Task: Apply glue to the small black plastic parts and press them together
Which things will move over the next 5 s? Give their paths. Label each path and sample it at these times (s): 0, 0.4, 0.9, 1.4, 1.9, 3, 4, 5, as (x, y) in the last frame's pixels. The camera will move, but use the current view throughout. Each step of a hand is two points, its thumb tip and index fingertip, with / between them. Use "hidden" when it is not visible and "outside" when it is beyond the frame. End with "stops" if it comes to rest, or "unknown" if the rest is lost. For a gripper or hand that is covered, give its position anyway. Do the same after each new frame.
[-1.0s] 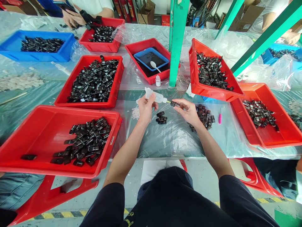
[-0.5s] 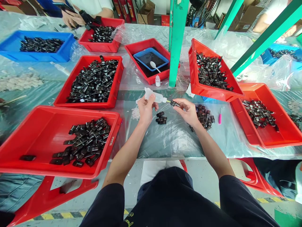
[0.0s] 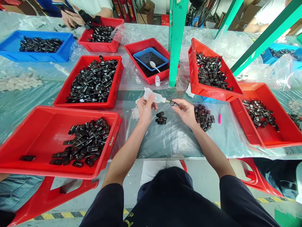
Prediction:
white glue squeeze bottle: (155, 96) (155, 96) (155, 97) (155, 96) (155, 97) (149, 94) stops
small black plastic part: (174, 103) (174, 103) (174, 104) (174, 104) (174, 105) (170, 112) (166, 115) (166, 115)
left hand: (153, 93)/(155, 99) (153, 93)/(155, 99) (153, 93)/(154, 99) (153, 93)/(155, 99) (153, 93)/(155, 100) (142, 86)/(148, 98) (143, 87)/(148, 98) (145, 87)/(149, 100)
right hand: (172, 107)/(172, 101) (172, 107)/(171, 101) (173, 107)/(171, 102) (175, 105)/(170, 103) (176, 103)/(173, 112) (167, 113)/(166, 111) (179, 113)/(183, 112) (175, 108)/(177, 112)

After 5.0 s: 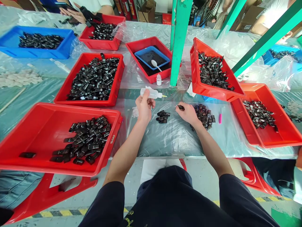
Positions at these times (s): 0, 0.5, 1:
small black plastic part: (181, 108) (185, 104) (176, 103)
left hand: (148, 86)/(151, 98) (149, 87)/(152, 98) (154, 89)/(155, 97)
right hand: (177, 107)/(178, 111) (179, 102)/(181, 105) (176, 104)/(174, 104)

